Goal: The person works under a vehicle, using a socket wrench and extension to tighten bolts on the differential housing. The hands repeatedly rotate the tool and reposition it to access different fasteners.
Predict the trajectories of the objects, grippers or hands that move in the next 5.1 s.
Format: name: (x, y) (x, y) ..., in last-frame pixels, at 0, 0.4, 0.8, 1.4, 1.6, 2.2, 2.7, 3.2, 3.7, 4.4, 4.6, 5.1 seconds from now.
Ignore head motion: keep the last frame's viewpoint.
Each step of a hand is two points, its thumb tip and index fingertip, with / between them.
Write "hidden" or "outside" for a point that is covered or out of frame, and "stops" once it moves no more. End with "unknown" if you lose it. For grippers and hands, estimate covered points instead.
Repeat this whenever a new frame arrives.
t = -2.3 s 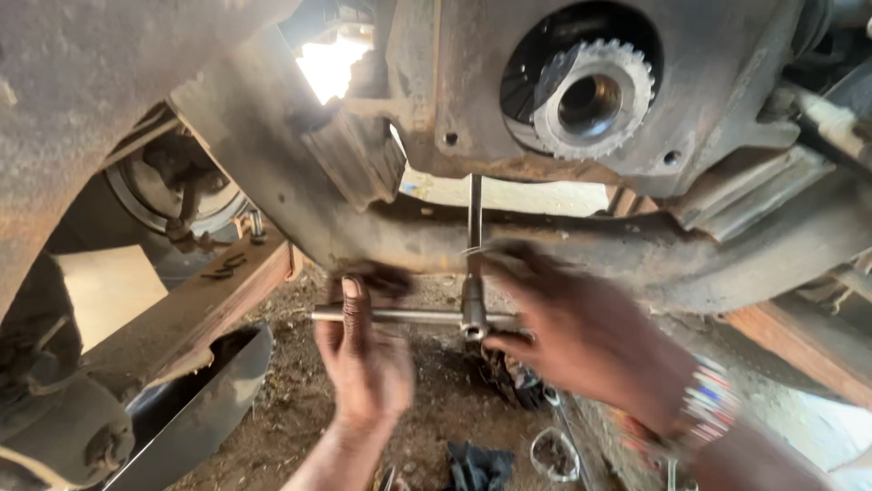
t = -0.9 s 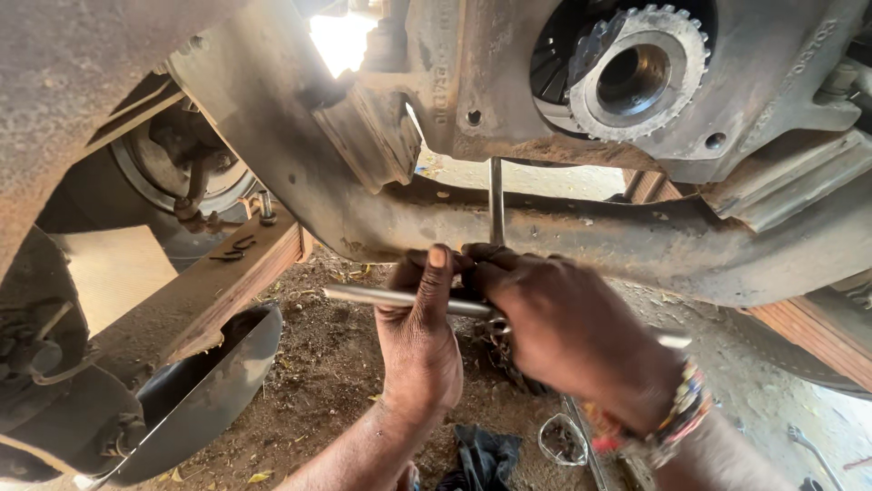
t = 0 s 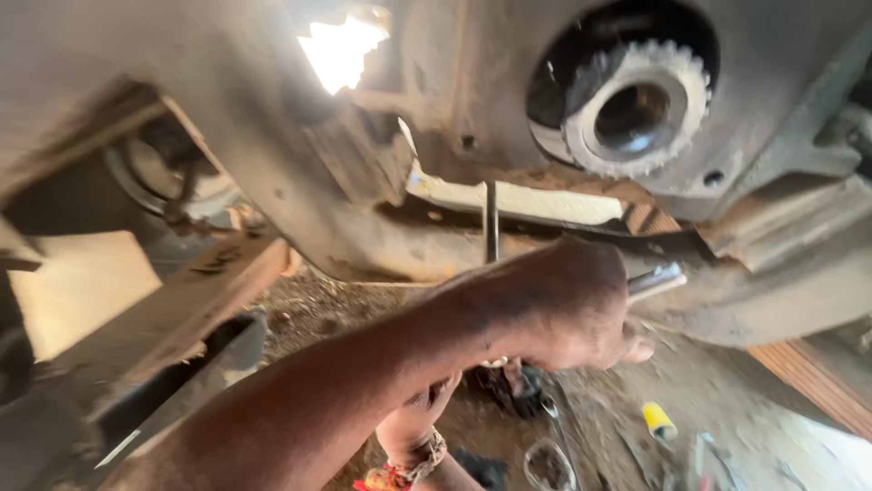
steel T-handle socket wrench with extension: (496, 327) (497, 322) (484, 345) (482, 330) (495, 327) (474, 329) (438, 347) (406, 356) (382, 345) (400, 272) (409, 280) (412, 263)
left hand: (614, 333)/(591, 319) (540, 345)/(512, 306) (475, 341)/(463, 331) (413, 299)/(421, 297) (449, 284)/(458, 286) (559, 283)/(546, 281) (482, 376)/(434, 295) (386, 320)/(398, 332) (428, 272)/(412, 294) (399, 236)/(399, 247) (404, 235)/(406, 240) (405, 231)/(409, 220)
right hand: (414, 362)/(418, 340) (528, 322)/(478, 310) (462, 341)/(460, 320) (477, 350)/(475, 303) (467, 338)/(467, 297) (402, 340)/(423, 313) (421, 363)/(437, 300) (489, 392)/(499, 373) (554, 414)/(553, 387) (602, 360)/(597, 334) (637, 341)/(636, 338) (615, 355)/(616, 337)

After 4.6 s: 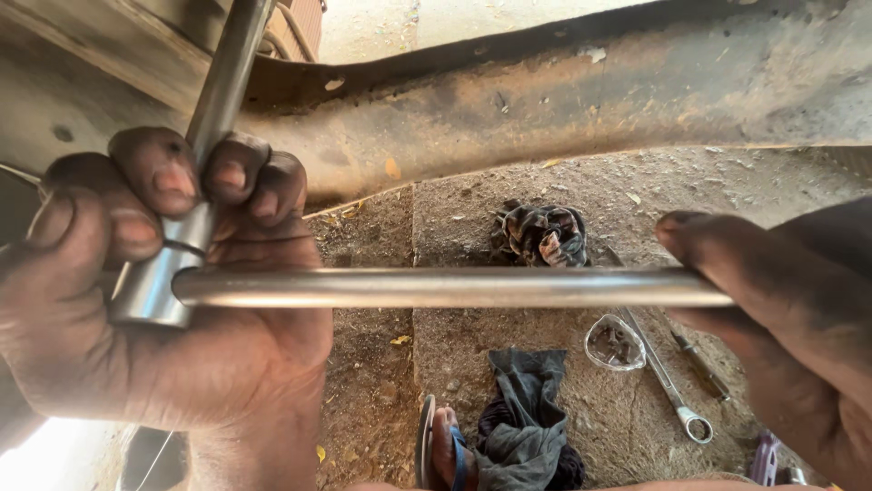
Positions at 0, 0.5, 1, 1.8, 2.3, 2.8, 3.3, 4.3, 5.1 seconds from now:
steel T-handle socket wrench with extension: (163, 270) (141, 237) (183, 235) (199, 187) (39, 362) (53, 337) (152, 328) outside (50, 317)
left hand: (90, 180)/(155, 182) (50, 172)/(128, 137) outside/(16, 128) (196, 176)/(157, 106) (213, 328)/outside outside unknown
right hand: (702, 235)/(699, 226) (660, 273)/(659, 237) (434, 332)/(429, 337) (208, 389)/(161, 381) outside (54, 354)/(230, 314) (172, 284)/(166, 205) unknown

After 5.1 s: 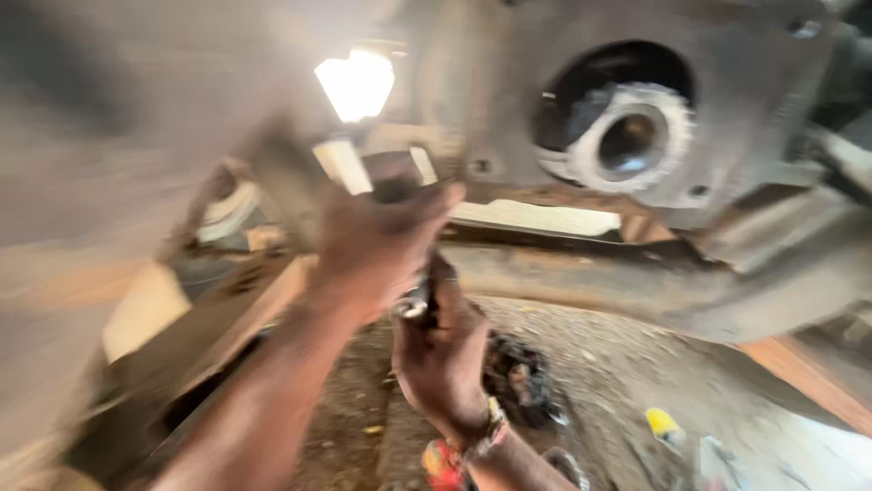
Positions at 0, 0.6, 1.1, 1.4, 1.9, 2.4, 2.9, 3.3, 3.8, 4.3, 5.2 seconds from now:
steel T-handle socket wrench with extension: (414, 293) (432, 281) (434, 271) (421, 268) (479, 357) (500, 331) (494, 331) (498, 320) (497, 332) (500, 327) (510, 318)
left hand: (440, 208)/(418, 237) (471, 196)/(428, 213) (489, 231)/(461, 207) (432, 259)/(435, 232) (490, 354)/(461, 274) (492, 305)/(471, 258) (608, 307)/(587, 288) (584, 310)/(564, 296) (556, 335)/(553, 316) (559, 331)/(535, 277) (574, 297)/(555, 268)
right hand: (406, 298)/(416, 245) (414, 286)/(415, 254) (402, 275)/(413, 247) (399, 258)/(409, 242) (459, 357)/(467, 331) (499, 338)/(480, 297) (452, 349)/(444, 337) (549, 385)/(557, 354) (607, 338)/(610, 316) (595, 380)/(603, 376) (526, 369)/(534, 346)

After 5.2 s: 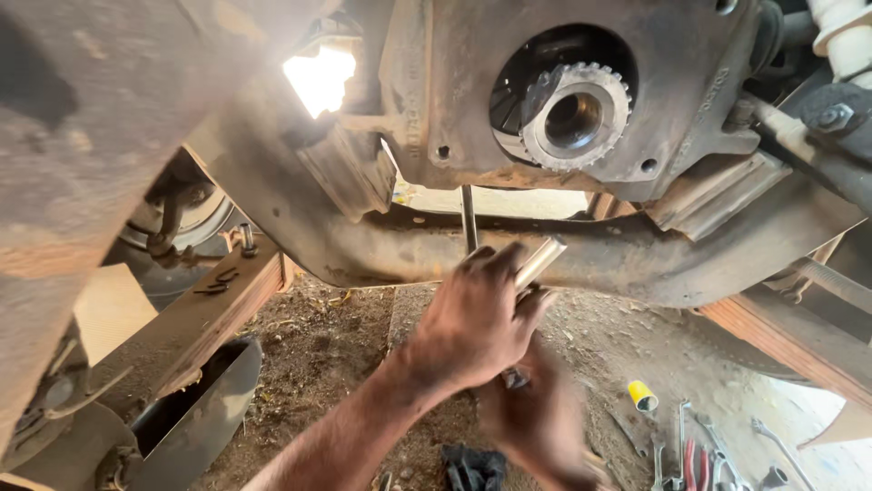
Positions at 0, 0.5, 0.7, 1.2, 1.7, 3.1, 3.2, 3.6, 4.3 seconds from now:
steel T-handle socket wrench with extension: (488, 321) (486, 332) (483, 334) (505, 339) (493, 344) (484, 349) (467, 338) (463, 328) (412, 302)
left hand: (550, 297)/(530, 268) (524, 319)/(519, 284) (527, 321)/(519, 291) (501, 371)/(474, 344) (425, 359)/(401, 369) (383, 263)/(367, 313) (404, 247)/(388, 295) (409, 242)/(390, 286) (423, 200)/(415, 223)
right hand: (506, 371)/(513, 347) (539, 260)/(565, 273) (538, 248)/(559, 273) (571, 276)/(591, 252) (521, 338)/(587, 324) (515, 382)/(535, 394) (496, 368)/(516, 381) (489, 362)/(510, 380) (394, 307)/(418, 252)

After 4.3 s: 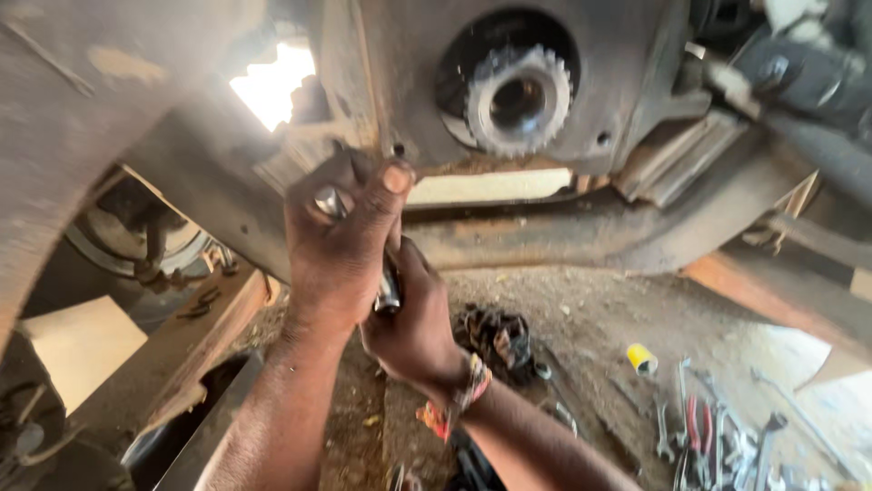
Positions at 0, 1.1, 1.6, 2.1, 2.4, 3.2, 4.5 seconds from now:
steel T-handle socket wrench with extension: (388, 282) (387, 286) (448, 291) (529, 360) (630, 354) (617, 282) (591, 301)
left hand: (384, 180)/(382, 205) (344, 179)/(288, 143) (348, 185)/(297, 154) (349, 187)/(295, 163) (350, 187)/(294, 162) (360, 196)/(297, 171) (654, 273)/(665, 230)
right hand: (375, 290)/(392, 234) (372, 281)/(367, 250) (429, 280)/(421, 270) (505, 341)/(506, 334) (600, 336)/(600, 315) (576, 260)/(566, 248) (537, 414)/(556, 374)

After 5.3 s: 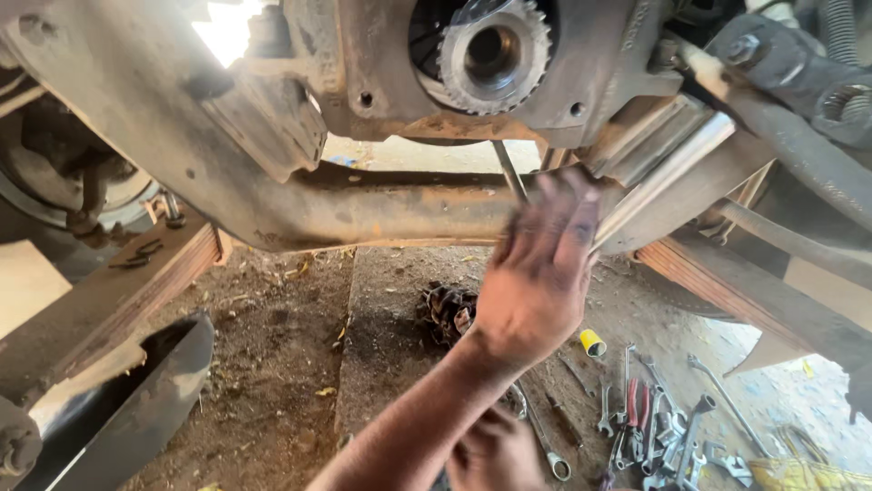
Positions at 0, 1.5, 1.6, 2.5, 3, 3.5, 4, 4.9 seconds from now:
left hand: (599, 240)/(610, 185) (578, 291)/(595, 254) (589, 301)/(571, 266) (611, 230)/(583, 170) (640, 270)/(674, 208) (600, 288)/(611, 242) (593, 261)/(610, 227) (588, 242)/(545, 200)
right hand: (462, 407)/(461, 401) (620, 337)/(635, 312) (625, 325)/(644, 286) (493, 361)/(494, 345) (593, 322)/(596, 298) (642, 304)/(661, 272) (539, 369)/(546, 363) (554, 330)/(549, 334)

